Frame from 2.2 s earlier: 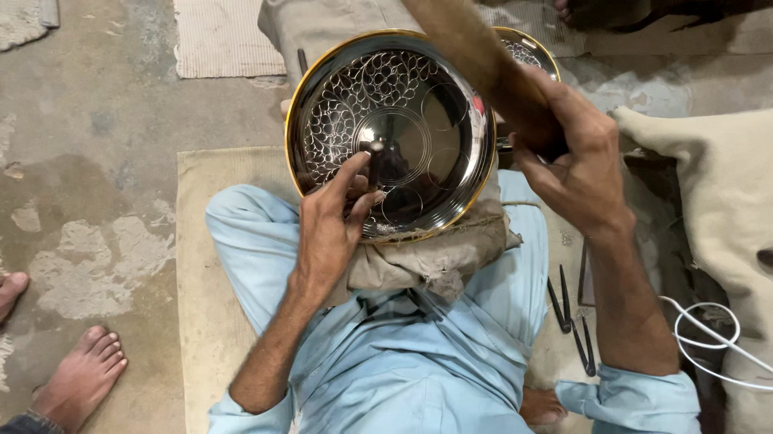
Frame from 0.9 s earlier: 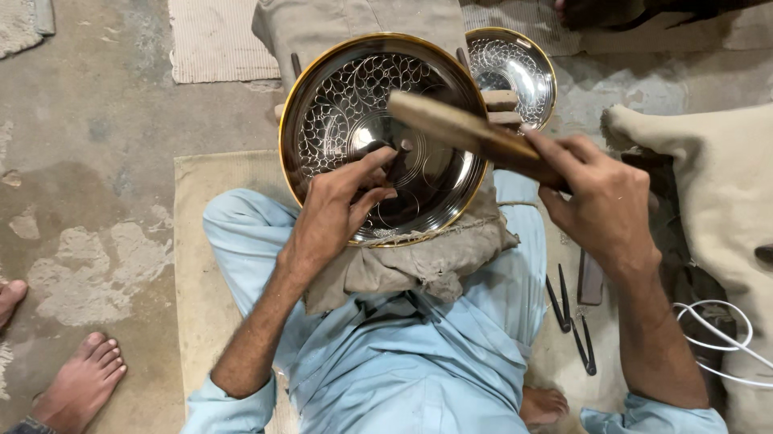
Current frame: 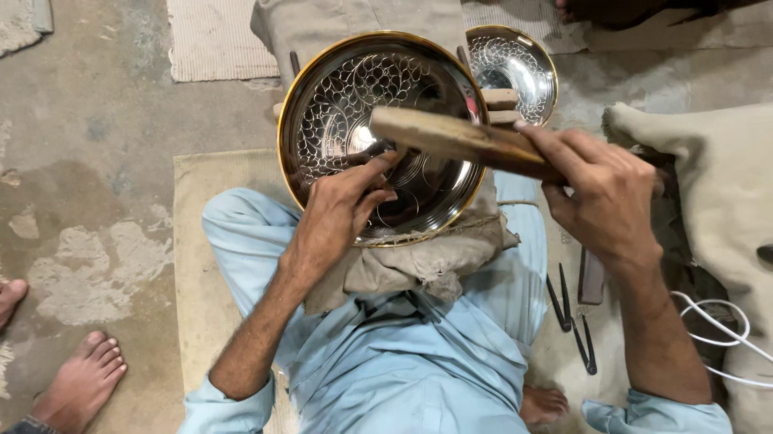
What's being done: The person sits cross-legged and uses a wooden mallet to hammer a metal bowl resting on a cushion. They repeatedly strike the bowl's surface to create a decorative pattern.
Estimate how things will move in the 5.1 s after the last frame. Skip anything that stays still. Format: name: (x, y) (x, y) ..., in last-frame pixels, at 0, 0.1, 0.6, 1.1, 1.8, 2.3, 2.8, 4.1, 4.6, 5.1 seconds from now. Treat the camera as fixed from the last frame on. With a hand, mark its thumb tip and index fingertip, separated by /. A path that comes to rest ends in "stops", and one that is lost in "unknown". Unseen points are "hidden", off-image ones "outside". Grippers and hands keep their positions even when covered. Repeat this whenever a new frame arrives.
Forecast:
wooden mallet stick: (486, 145) (507, 108) (503, 119) (538, 108) (500, 143) (496, 179) (524, 200) (489, 158) (472, 127) (477, 123)
small metal chisel: (395, 164) (398, 163) (403, 167) (404, 169) (408, 169) (406, 171) (417, 184) (387, 169) (362, 173) (353, 180)
left hand: (389, 197)/(394, 150) (389, 195)/(394, 150) (388, 198)/(397, 154) (386, 197)/(397, 153) (389, 200)/(400, 160) (392, 202)/(411, 157) (380, 207)/(418, 169) (380, 201)/(380, 154) (369, 199)/(355, 156) (372, 199)/(344, 159)
right hand: (547, 176)/(526, 129) (548, 169)/(554, 114) (545, 171)/(543, 120) (544, 176)/(558, 116) (541, 198)/(534, 146) (543, 214)/(528, 166) (530, 230)/(538, 186) (526, 184)/(514, 141) (506, 152)/(480, 121) (509, 140)/(476, 112)

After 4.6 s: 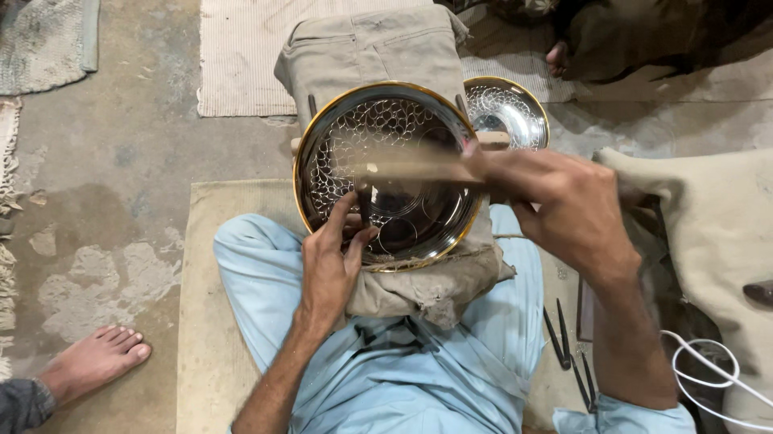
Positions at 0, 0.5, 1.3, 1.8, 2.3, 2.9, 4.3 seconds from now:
wooden mallet stick: (465, 169) (470, 166) (482, 171) (483, 171) (478, 164) (488, 201) (491, 209)
small metal chisel: (365, 206) (356, 212) (388, 204) (389, 205) (387, 201) (403, 210) (381, 198)
left hand: (370, 230)/(358, 190) (373, 231)/(349, 193) (380, 233)/(379, 194) (380, 233)/(381, 195) (383, 229)/(384, 186) (388, 234)/(398, 196) (382, 232)/(375, 190)
right hand: (495, 192)/(471, 165) (499, 182)/(468, 157) (523, 210)/(514, 156) (529, 208)/(518, 157) (518, 205)/(511, 158) (517, 246)/(509, 205) (519, 250)/(512, 197)

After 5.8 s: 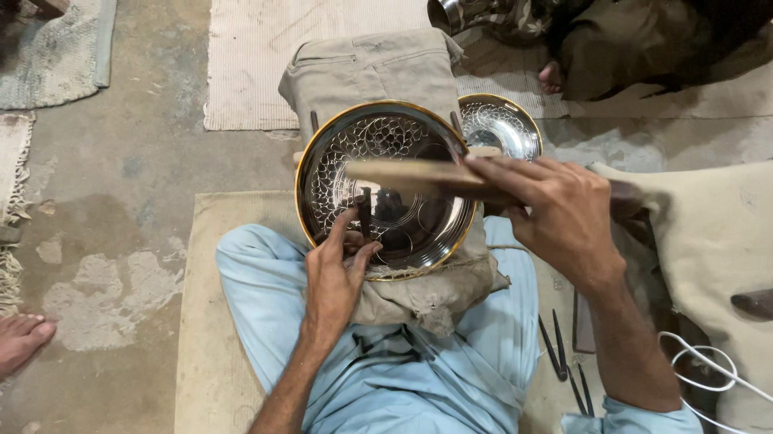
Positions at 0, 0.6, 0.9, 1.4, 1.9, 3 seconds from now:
wooden mallet stick: (471, 181) (471, 181) (466, 172) (490, 189) (481, 205) (510, 279)
small metal chisel: (365, 212) (370, 213) (373, 214) (388, 215) (388, 220) (414, 256)
left hand: (373, 245)/(357, 209) (377, 244)/(363, 207) (382, 246)/(365, 207) (383, 249)/(382, 211) (387, 250)/(380, 210) (383, 267)/(419, 240)
right hand: (510, 193)/(478, 162) (516, 202)/(482, 157) (512, 199)/(488, 154) (520, 231)/(516, 179) (518, 232)/(499, 185) (512, 307)/(522, 272)

